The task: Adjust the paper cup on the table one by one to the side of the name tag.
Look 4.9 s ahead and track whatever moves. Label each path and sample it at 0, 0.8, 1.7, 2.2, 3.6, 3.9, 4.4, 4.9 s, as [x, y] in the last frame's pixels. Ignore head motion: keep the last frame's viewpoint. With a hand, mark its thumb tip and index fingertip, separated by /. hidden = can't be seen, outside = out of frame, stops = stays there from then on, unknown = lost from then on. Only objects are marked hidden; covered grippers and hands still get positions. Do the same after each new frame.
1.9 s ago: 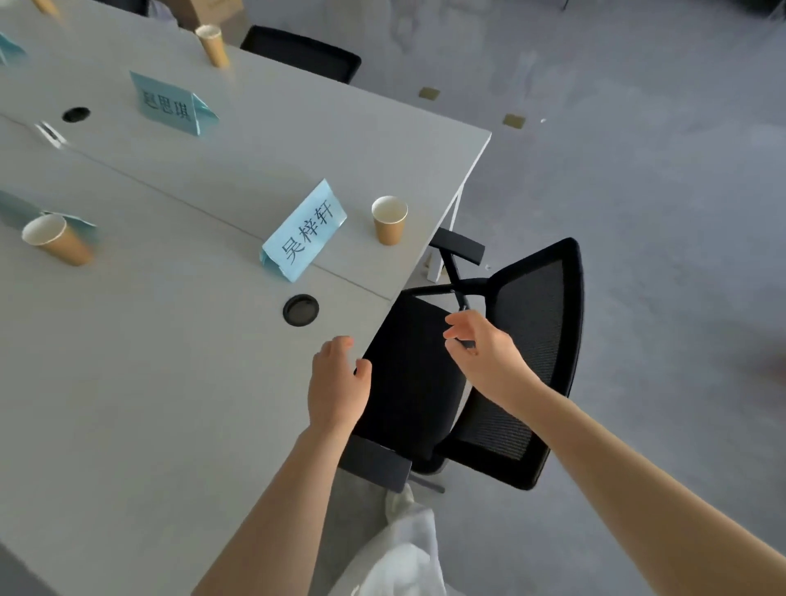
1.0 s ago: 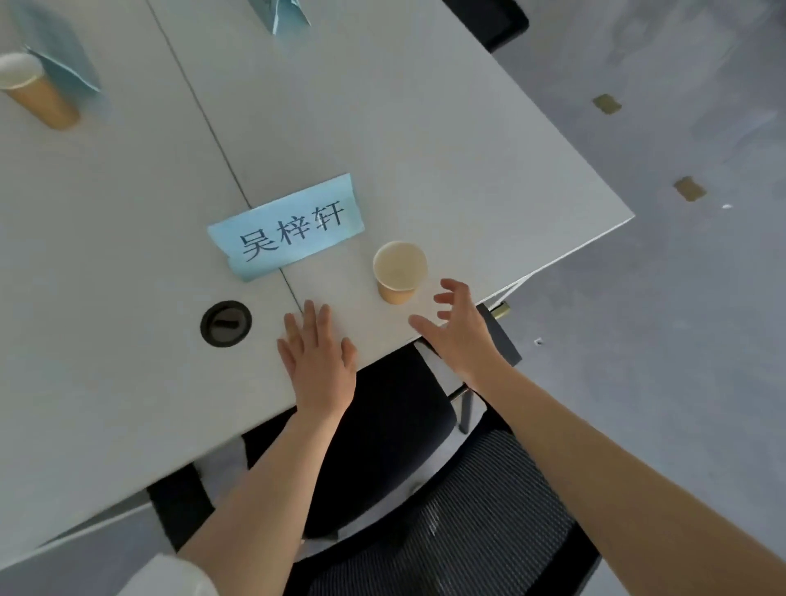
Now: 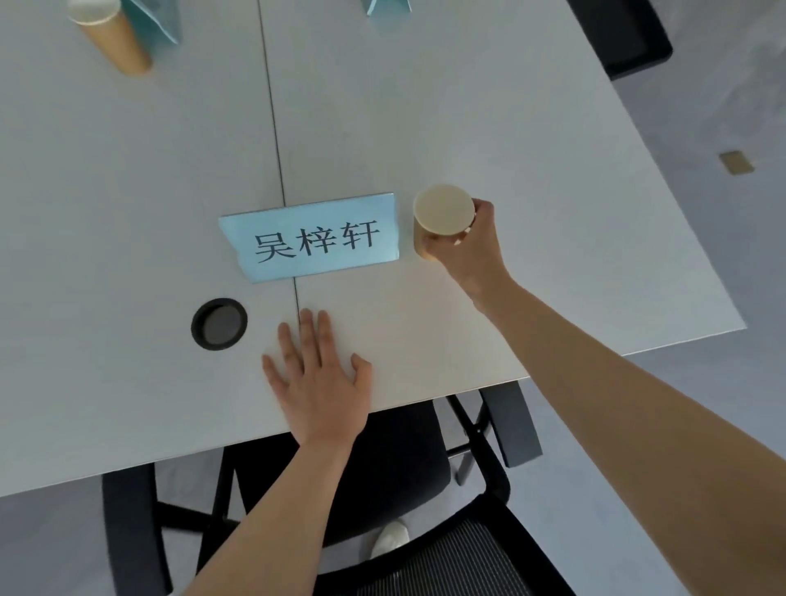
brown paper cup: [441, 219] [424, 220] stops
left hand: [351, 358]/[314, 315] [324, 394]/[311, 343] outside outside outside outside outside outside
right hand: [418, 233]/[460, 206] [497, 403]/[504, 378] outside outside outside outside outside outside

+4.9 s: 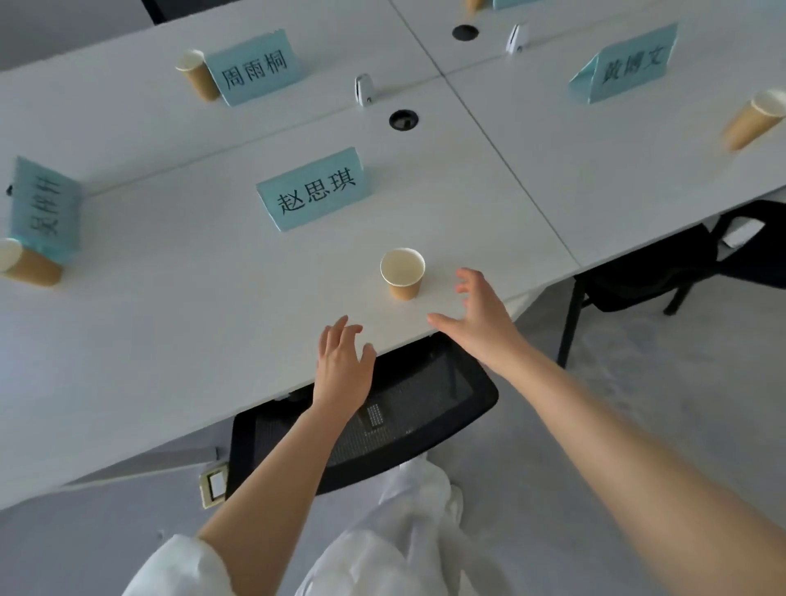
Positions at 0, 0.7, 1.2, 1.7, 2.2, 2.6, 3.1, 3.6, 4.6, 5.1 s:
brown paper cup: [403, 273] [404, 251] [419, 182] [391, 146] [379, 154] [384, 157] [384, 157] [384, 157] hidden hidden
left hand: [366, 343]/[360, 325] [356, 306]/[339, 280] [376, 264]/[346, 252] [371, 245]/[336, 248] [372, 248]/[336, 248] [377, 252]/[337, 252] [515, 285]/[503, 275] [725, 279]/[712, 271] [718, 163]/[693, 145] [711, 160]/[687, 139]
right hand: [427, 315]/[457, 271] [391, 264]/[411, 226] [407, 189]/[429, 156] [383, 156]/[393, 122] [379, 167]/[380, 125] [463, 214]/[461, 191] [633, 262]/[624, 256] outside [774, 123]/outside [765, 107]/[767, 69]

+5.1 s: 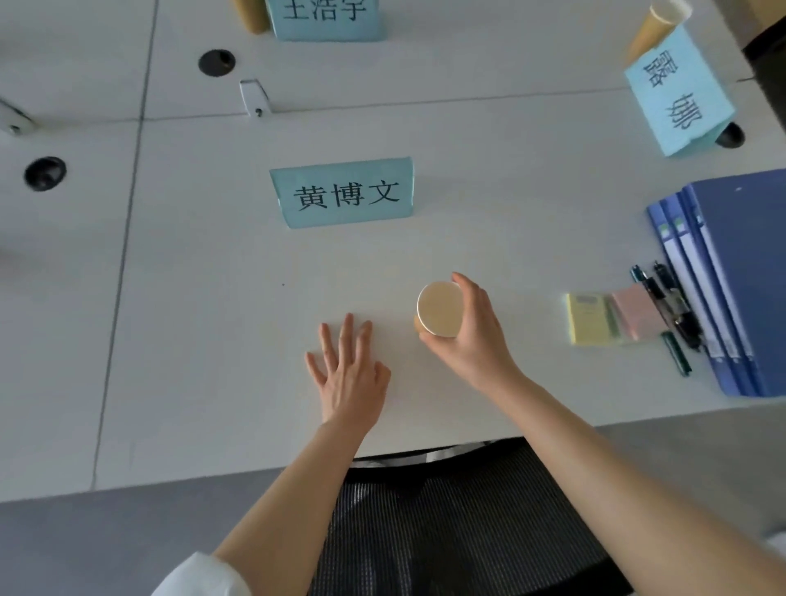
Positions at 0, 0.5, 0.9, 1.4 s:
brown paper cup: [440, 311] [461, 191] [442, 172] [443, 179]
left hand: [374, 363]/[364, 322] [389, 283]/[357, 256] stops
right hand: [423, 332]/[456, 273] [449, 207]/[475, 159] [431, 190]/[454, 143] [455, 232]/[478, 185]

